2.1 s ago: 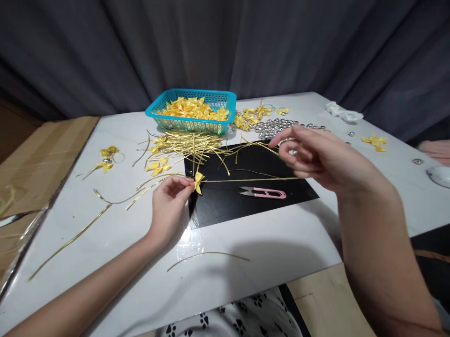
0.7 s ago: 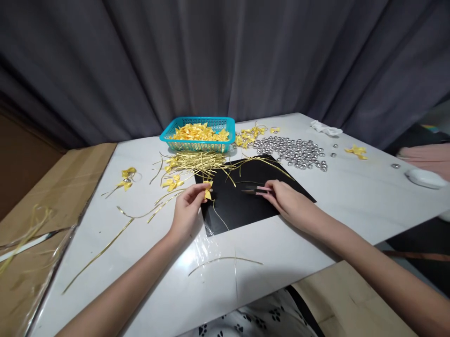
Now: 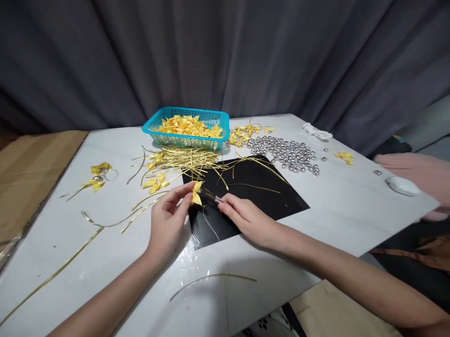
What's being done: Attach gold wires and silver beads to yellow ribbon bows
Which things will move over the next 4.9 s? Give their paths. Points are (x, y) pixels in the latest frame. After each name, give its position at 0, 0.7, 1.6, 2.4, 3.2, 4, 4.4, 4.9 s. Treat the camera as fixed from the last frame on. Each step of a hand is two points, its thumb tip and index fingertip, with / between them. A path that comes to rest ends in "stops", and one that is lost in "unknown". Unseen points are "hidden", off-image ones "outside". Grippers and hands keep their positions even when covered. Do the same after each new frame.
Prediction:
pink thread snips: (217, 198) (216, 203) (218, 204) (218, 205) (217, 206) (218, 207) (225, 201) (243, 189)
yellow ribbon bow with gold wire: (197, 193) (199, 195) (203, 200) (204, 201) (204, 201) (205, 203) (202, 201) (205, 203)
left hand: (195, 193)/(195, 185) (198, 194)/(199, 186) (201, 198)/(205, 190) (202, 199)/(205, 190) (203, 200)/(205, 189) (203, 202)/(206, 191) (202, 200)/(204, 191) (204, 203)/(207, 193)
right hand: (217, 203)/(225, 216) (215, 209)/(222, 216) (218, 210)/(226, 218) (218, 210)/(225, 218) (218, 212)/(227, 219) (220, 213)/(229, 221) (227, 205)/(237, 213) (240, 193)/(245, 189)

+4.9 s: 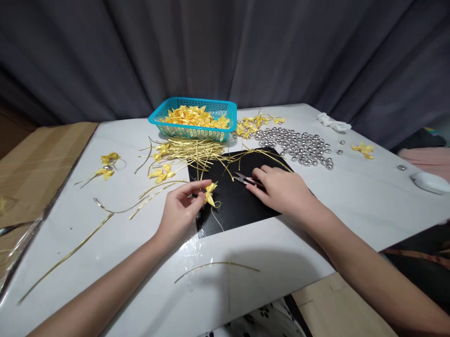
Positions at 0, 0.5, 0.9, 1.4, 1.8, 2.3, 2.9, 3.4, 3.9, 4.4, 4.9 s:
pink thread snips: (250, 181) (248, 181) (248, 181) (249, 173) (239, 188) (233, 199) (231, 201) stops
left hand: (209, 193)/(212, 183) (215, 201)/(221, 192) (213, 199)/(218, 189) (212, 196)/(217, 189) (212, 196)/(216, 185) (207, 192)/(208, 180) (209, 193)/(210, 181) (211, 195)/(214, 184) (213, 197)/(217, 185) stops
right hand: (246, 185)/(252, 181) (225, 198)/(222, 198) (249, 187)/(253, 173) (252, 177)/(253, 174) (236, 193)/(237, 194) (232, 207)/(233, 205) (229, 208)/(234, 210) stops

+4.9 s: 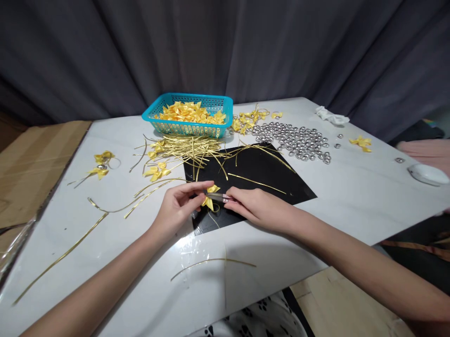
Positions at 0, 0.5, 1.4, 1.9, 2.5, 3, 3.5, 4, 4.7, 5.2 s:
pink thread snips: (224, 198) (223, 199) (224, 199) (231, 193) (228, 198) (224, 197) (224, 199) (249, 168) (252, 170) (254, 171)
yellow ribbon bow with gold wire: (210, 196) (210, 197) (210, 196) (208, 194) (209, 195) (210, 196) (210, 197) (208, 192) (204, 189) (217, 202)
left hand: (208, 195)/(213, 184) (208, 195)/(214, 184) (208, 194)/(213, 183) (206, 192)/(210, 180) (207, 193)/(212, 182) (207, 194)/(212, 183) (208, 195)/(213, 183) (207, 191)/(211, 180) (202, 188)/(203, 175) (210, 197)/(221, 190)
right hand: (224, 205)/(229, 207) (224, 206)/(229, 209) (226, 204)/(231, 210) (233, 200)/(238, 203) (228, 204)/(236, 209) (225, 204)/(228, 207) (224, 207)/(230, 209) (248, 174)/(253, 176) (229, 181)/(227, 189) (273, 198)/(276, 207)

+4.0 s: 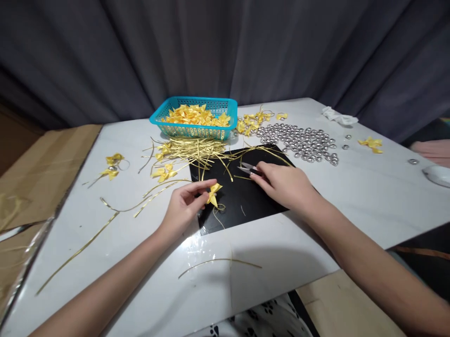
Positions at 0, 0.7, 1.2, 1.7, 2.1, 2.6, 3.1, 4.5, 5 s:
pink thread snips: (253, 170) (260, 172) (266, 174) stops
yellow ribbon bow with gold wire: (214, 194) (209, 190) (222, 203) (220, 203) (218, 203) (222, 198) (224, 200) (219, 198) (219, 198)
left hand: (212, 193)/(216, 182) (207, 189)/(209, 176) (215, 199)/(226, 192) (215, 198)/(224, 191) (218, 199)/(223, 187) (222, 197)/(216, 188) (222, 198)/(219, 195) (216, 189)/(213, 189) (203, 164)/(213, 163)
right hand: (252, 176)/(257, 178) (234, 183)/(232, 191) (277, 200)/(281, 209) (265, 208)/(267, 207) (218, 193)/(222, 194) (221, 192)/(226, 196) (221, 196)/(224, 197) (214, 133)/(212, 129) (219, 192)/(215, 189)

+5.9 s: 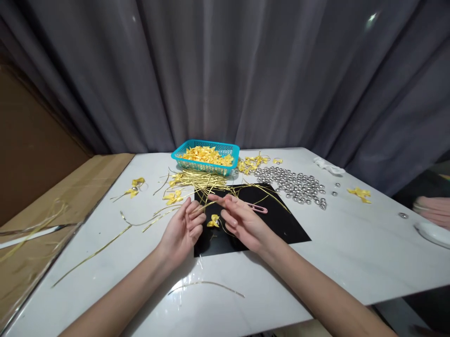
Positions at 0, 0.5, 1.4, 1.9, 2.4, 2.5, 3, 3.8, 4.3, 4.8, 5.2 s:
gold wire strand: (208, 204) (214, 217) (213, 209) (212, 209) (212, 215) (207, 214) (216, 204) (208, 206) (210, 214) (215, 213) (207, 216)
left hand: (190, 200)/(188, 212) (192, 206)/(190, 216) (203, 204)/(200, 213) (209, 207)/(207, 215) (202, 202)/(200, 205) (200, 202)/(199, 206) (203, 210)/(205, 211) (202, 208)/(204, 209) (202, 207)/(203, 208) (205, 203)/(205, 211) (202, 204)/(199, 211)
right hand: (224, 201)/(225, 203) (217, 208)/(210, 201) (226, 194)/(226, 199) (217, 206)/(217, 209) (219, 201)/(222, 221) (211, 206)/(214, 230) (219, 197)/(215, 197) (218, 203)/(212, 201) (219, 203)/(214, 205) (225, 201)/(224, 205) (213, 209)/(208, 214)

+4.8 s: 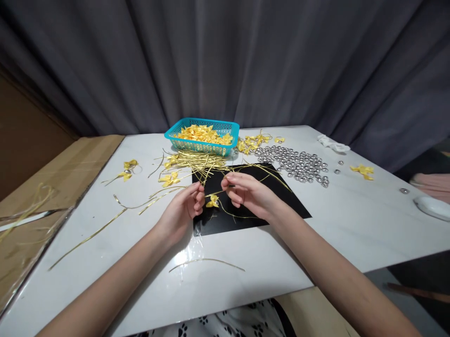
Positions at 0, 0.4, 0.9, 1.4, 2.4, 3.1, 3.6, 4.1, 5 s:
gold wire strand: (214, 193) (205, 196) (209, 199) (213, 200) (215, 194) (219, 195) (214, 196) stops
left hand: (203, 183)/(204, 190) (199, 184)/(196, 191) (199, 185)/(196, 193) (199, 185)/(195, 191) (198, 188)/(195, 194) (205, 193)/(198, 202) (210, 195)/(202, 207) (216, 199)/(216, 209) (216, 198)/(214, 209)
right hand: (225, 179)/(224, 184) (212, 189)/(207, 194) (218, 199)/(215, 199) (223, 189)/(218, 193) (212, 203)/(209, 206) (225, 180)/(228, 191) (217, 190)/(229, 200) (214, 196)/(221, 204) (214, 192)/(223, 202)

